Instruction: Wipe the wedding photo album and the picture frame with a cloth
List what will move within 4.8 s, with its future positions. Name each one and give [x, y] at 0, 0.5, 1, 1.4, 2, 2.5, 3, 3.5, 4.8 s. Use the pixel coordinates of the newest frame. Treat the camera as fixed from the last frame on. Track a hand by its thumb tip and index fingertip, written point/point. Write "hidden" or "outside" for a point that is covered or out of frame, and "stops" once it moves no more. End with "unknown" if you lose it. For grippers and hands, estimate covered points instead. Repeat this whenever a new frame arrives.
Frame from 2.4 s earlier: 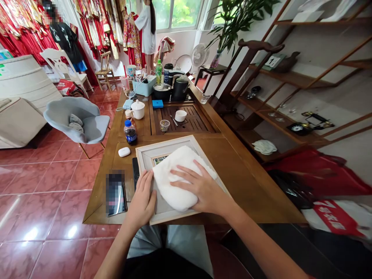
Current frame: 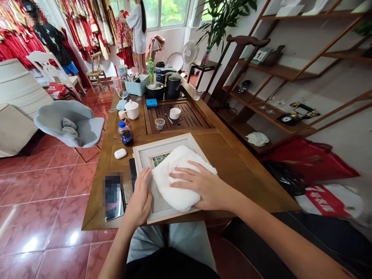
white fluffy cloth: [182, 177] [189, 160] [192, 174] [189, 157] [183, 164] [179, 173] [187, 170] [183, 178] [206, 188]
right hand: [191, 198]/[171, 187] [190, 178]/[176, 166] [199, 192]/[182, 182] [188, 176]/[176, 163] [181, 183]/[168, 171] [185, 189]/[169, 178] [186, 191]/[171, 178] [189, 197]/[171, 182] [209, 209]/[194, 197]

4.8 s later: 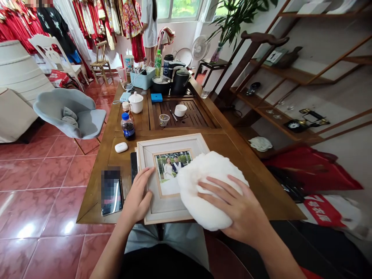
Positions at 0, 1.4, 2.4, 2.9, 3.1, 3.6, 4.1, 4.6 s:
white fluffy cloth: [210, 189] [219, 198] [200, 204] [212, 187] [214, 179] [217, 181] [204, 183] [184, 196]
light wooden picture frame with wedding photo: [176, 173] [176, 173] [175, 171] [173, 170] [172, 169] [172, 169] stops
left hand: [147, 191]/[155, 169] [147, 191]/[155, 169] [150, 194]/[156, 173] [156, 205]/[165, 187] [160, 207]/[167, 191] [175, 211]/[174, 200] [169, 199]/[173, 190] [143, 184]/[148, 171]
right hand: [212, 211]/[196, 197] [225, 224]/[205, 201] [202, 217]/[185, 208] [221, 198]/[202, 192] [222, 193]/[206, 184] [227, 195]/[209, 184] [203, 202]/[192, 187] [176, 223]/[169, 201]

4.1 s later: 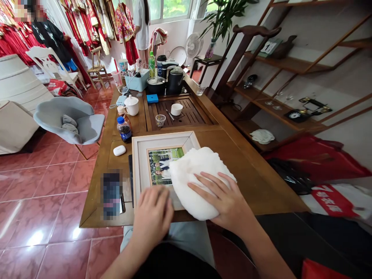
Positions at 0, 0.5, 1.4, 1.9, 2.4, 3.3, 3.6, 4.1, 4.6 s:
white fluffy cloth: [201, 181] [182, 195] [184, 200] [210, 195] [176, 198] [180, 198] [211, 193] [176, 198] [205, 192]
left hand: [167, 199]/[170, 190] [142, 186]/[146, 173] [140, 187]/[147, 174] [141, 188]/[148, 175] [141, 188]/[147, 174] [141, 188]/[148, 174] [142, 189]/[148, 175] [142, 188]/[148, 174] [142, 194]/[150, 182]
right hand: [200, 200]/[188, 185] [175, 222]/[167, 201] [170, 225]/[166, 205] [199, 216]/[191, 200] [162, 222]/[156, 202] [168, 220]/[162, 201] [199, 215]/[192, 196] [164, 220]/[158, 202] [204, 209]/[190, 196]

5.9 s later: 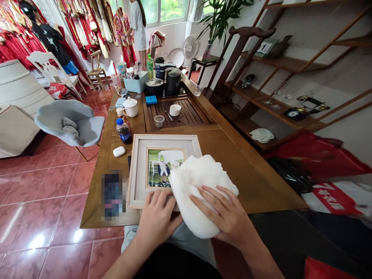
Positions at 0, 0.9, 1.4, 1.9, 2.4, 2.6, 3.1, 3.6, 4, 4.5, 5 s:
white fluffy cloth: [202, 193] [180, 199] [208, 192] [178, 198] [210, 189] [191, 194] [194, 191] [188, 192] [193, 191] [209, 177] [211, 174]
left hand: [181, 209]/[178, 201] [142, 197]/[155, 183] [141, 197]/[154, 182] [144, 195]/[153, 181] [142, 197]/[154, 180] [143, 196]/[154, 181] [143, 196]/[153, 182] [143, 195]/[153, 182] [143, 197]/[154, 183] [153, 209]/[160, 192] [133, 189]/[147, 175]
right hand: [203, 212]/[191, 198] [171, 221]/[162, 205] [202, 212]/[193, 197] [159, 224]/[156, 200] [196, 213]/[193, 192] [175, 226]/[170, 198] [188, 212]/[177, 193] [174, 221]/[167, 197] [188, 213]/[176, 194] [204, 197]/[197, 181] [216, 194]/[211, 174]

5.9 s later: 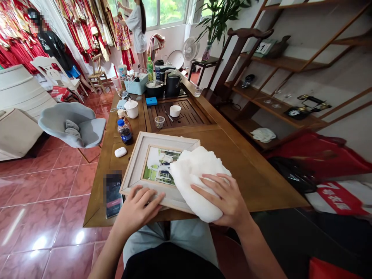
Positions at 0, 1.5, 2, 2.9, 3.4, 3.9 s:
white fluffy cloth: [201, 181] [180, 195] [207, 186] [200, 186] [177, 197] [206, 184]
left hand: [158, 203]/[164, 194] [146, 202]/[156, 186] [142, 204]/[155, 187] [144, 201]/[150, 183] [145, 200]/[149, 185] [145, 200]/[154, 190]
right hand: [201, 206]/[192, 187] [169, 223]/[162, 202] [196, 207]/[190, 188] [188, 213]/[182, 191] [163, 229]/[157, 203] [193, 210]/[188, 190]

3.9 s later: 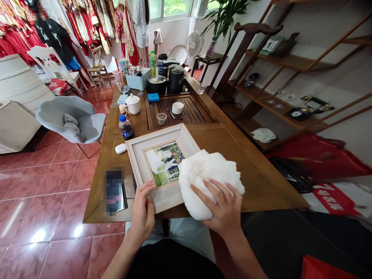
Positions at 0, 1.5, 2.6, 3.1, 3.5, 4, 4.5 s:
white fluffy cloth: [209, 183] [181, 193] [210, 178] [209, 177] [207, 179] [207, 182] [205, 178]
left hand: [146, 198]/[155, 187] [148, 200]/[158, 194] [140, 199]/[153, 185] [146, 207]/[158, 194] [155, 204]/[163, 195] [185, 206]/[182, 197] [160, 197]/[160, 182]
right hand: [195, 208]/[189, 188] [167, 223]/[163, 198] [207, 202]/[199, 181] [206, 203]/[198, 181] [207, 205]/[198, 183] [196, 210]/[190, 188] [201, 201]/[191, 184]

